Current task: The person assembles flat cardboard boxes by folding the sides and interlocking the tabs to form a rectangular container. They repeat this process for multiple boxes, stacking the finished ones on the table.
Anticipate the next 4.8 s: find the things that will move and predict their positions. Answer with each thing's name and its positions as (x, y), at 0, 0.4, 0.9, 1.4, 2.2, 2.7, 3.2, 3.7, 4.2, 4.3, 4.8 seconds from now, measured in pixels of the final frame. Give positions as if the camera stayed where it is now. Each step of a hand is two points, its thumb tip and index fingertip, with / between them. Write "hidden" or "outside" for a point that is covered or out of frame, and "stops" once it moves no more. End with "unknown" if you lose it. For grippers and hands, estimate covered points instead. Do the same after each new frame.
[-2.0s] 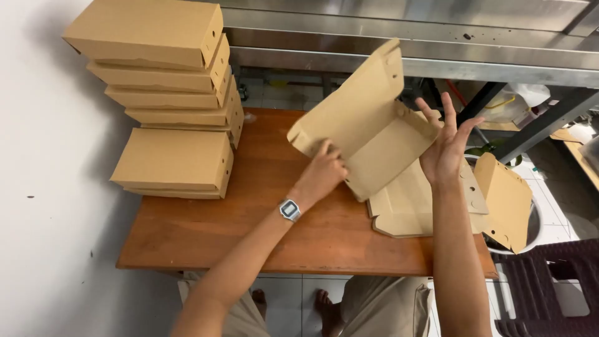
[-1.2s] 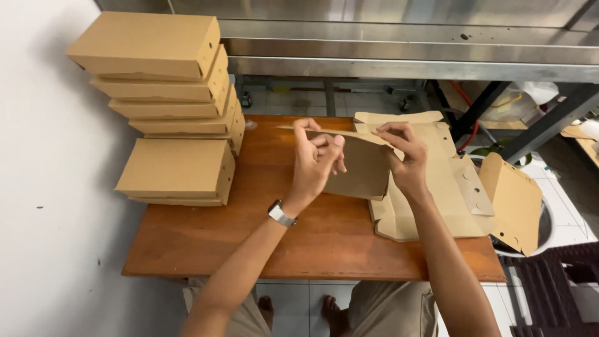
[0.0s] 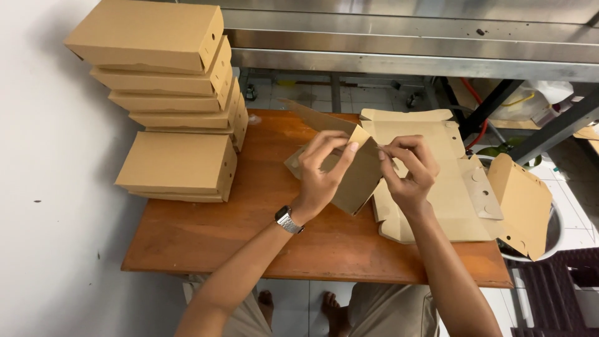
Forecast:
folded brown cardboard box: (344, 161) (332, 153) (299, 150) (294, 149) (306, 150) (306, 151) (300, 151) (304, 153) (306, 144) stops
left hand: (355, 145)/(352, 144) (349, 141)/(344, 144) (345, 147)/(348, 146) (342, 150)/(348, 148) (353, 150)/(350, 150) (359, 152)/(356, 151) (348, 148)/(348, 140) (353, 150)/(353, 143) (357, 149)/(356, 144) (353, 148)/(353, 146) (349, 148)/(350, 143)
right hand: (382, 148)/(382, 149) (372, 144)/(374, 143) (362, 144)/(360, 142) (350, 154)/(353, 146) (365, 146)/(364, 145) (362, 146)/(361, 144) (356, 152)/(356, 144) (359, 151)/(357, 151) stops

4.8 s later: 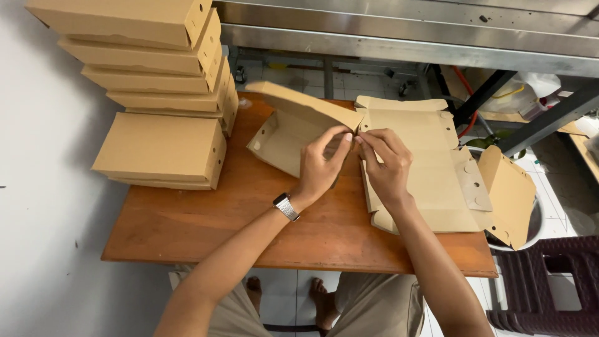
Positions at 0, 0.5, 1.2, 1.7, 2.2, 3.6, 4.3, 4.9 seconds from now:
folded brown cardboard box: (301, 131) (318, 115) (370, 132) (379, 115) (372, 133) (311, 167) (308, 171) (306, 169)
left hand: (350, 135)/(351, 130) (361, 142)/(351, 144) (294, 91)/(308, 87) (356, 144)/(354, 121) (375, 181)/(362, 182) (382, 165)/(376, 160) (376, 163)/(375, 166) (381, 165)/(376, 162)
right hand: (360, 135)/(359, 135) (354, 146)/(366, 141) (410, 123)/(428, 124) (372, 146)/(371, 144) (403, 171)/(396, 156) (392, 168)/(387, 167) (387, 165)/(383, 166) (386, 164)/(385, 164)

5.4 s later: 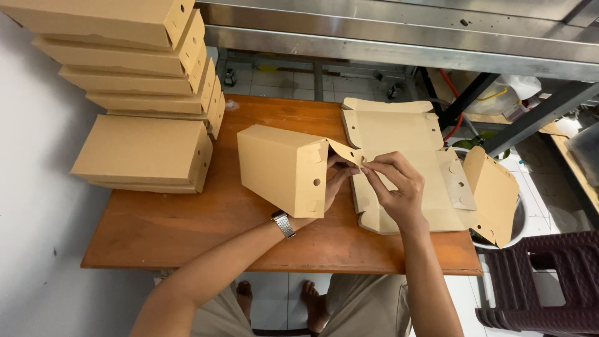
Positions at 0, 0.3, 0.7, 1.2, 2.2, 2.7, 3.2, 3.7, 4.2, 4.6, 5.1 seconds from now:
folded brown cardboard box: (290, 169) (289, 170) (294, 160) (290, 159) (301, 149) (328, 134) (319, 132) (318, 139) (313, 142) (314, 155) (307, 168)
left hand: (358, 163)/(356, 161) (361, 167)/(354, 158) (367, 166)/(360, 148) (359, 165)/(352, 146) (363, 159)/(362, 155) (288, 84)/(307, 117) (275, 130)/(268, 128) (268, 124)/(269, 140) (260, 129)/(263, 108) (257, 138)/(266, 133) (275, 145)/(280, 120)
right hand: (364, 165)/(363, 165) (364, 165)/(363, 164) (371, 162)/(371, 159) (361, 165)/(360, 161) (353, 171)/(407, 128) (367, 136)/(368, 136) (357, 133)/(363, 125) (364, 139)/(361, 130) (360, 146)/(360, 135) (359, 152)/(352, 132) (354, 197)/(339, 142)

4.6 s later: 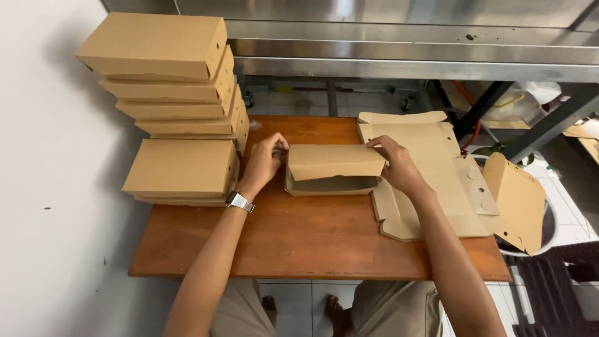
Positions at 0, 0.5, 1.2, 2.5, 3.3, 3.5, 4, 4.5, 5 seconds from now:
folded brown cardboard box: (334, 168) (328, 180) (339, 91) (351, 111) (331, 141) (329, 144) (323, 113) (326, 56) (335, 55)
left hand: (281, 155)/(289, 150) (299, 160)/(302, 138) (309, 90)/(327, 70) (369, 120)/(349, 22) (364, 130)/(359, 39) (363, 130)/(367, 50) (312, 72)/(310, 87) (324, 94)/(328, 37) (317, 97)/(316, 32)
right hand: (376, 164)/(369, 146) (374, 205)/(356, 155) (387, 79)/(363, 42) (363, 98)/(371, 86) (357, 83)/(340, 61) (358, 90)/(348, 68) (332, 216)/(304, 157) (339, 148)/(341, 118) (358, 147)/(355, 129)

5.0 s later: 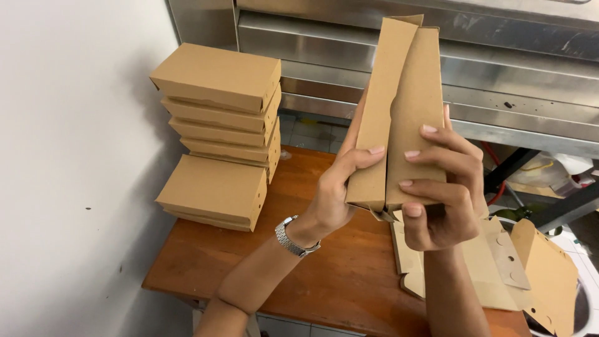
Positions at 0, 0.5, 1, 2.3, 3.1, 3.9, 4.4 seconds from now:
folded brown cardboard box: (401, 114) (402, 114) (411, 114) (428, 165) (440, 151) (404, 96) (399, 104)
left hand: (378, 149)/(378, 88) (379, 147)/(379, 90) (389, 147)/(389, 83) (378, 213)/(420, 138) (440, 189)/(437, 159) (390, 130)/(362, 82) (326, 99)/(332, 86)
right hand: (416, 204)/(410, 183) (412, 196)/(408, 180) (438, 225)/(440, 133) (450, 190)/(478, 123) (447, 144)/(438, 112) (432, 130)/(460, 102) (424, 130)/(498, 80)

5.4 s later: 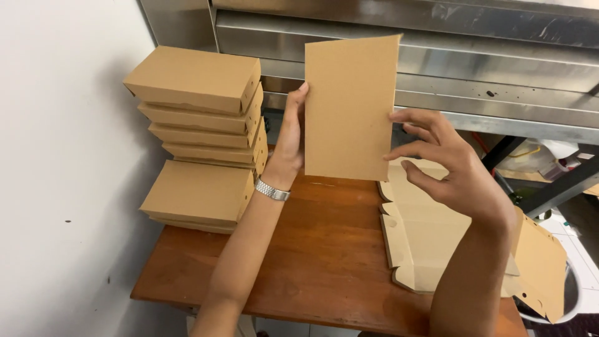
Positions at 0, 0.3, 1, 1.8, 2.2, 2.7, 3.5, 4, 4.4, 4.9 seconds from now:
folded brown cardboard box: (349, 108) (350, 108) (173, 170) (196, 189) (196, 189) (193, 184) stops
flat die-cut cardboard box blank: (432, 229) (432, 229) (432, 229) (432, 229) (432, 229) (432, 229) (441, 217) (435, 217) (437, 210) (468, 184)
left hand: (305, 86)/(334, 86) (304, 97)/(326, 84) (129, 209)/(112, 207) (152, 210)/(128, 203) (153, 209)/(132, 203) (236, 251)/(229, 238) (343, 227)/(343, 219) (343, 229)/(343, 225) (351, 234)/(349, 230) (356, 235)/(358, 231)
right hand: (404, 162)/(386, 162) (400, 169)/(392, 163) (401, 168)/(393, 152) (390, 170)/(385, 158) (387, 169)/(381, 161) (423, 163)/(418, 157) (385, 241)/(397, 223) (402, 228)/(410, 230) (430, 205)/(435, 210) (508, 169)/(496, 172)

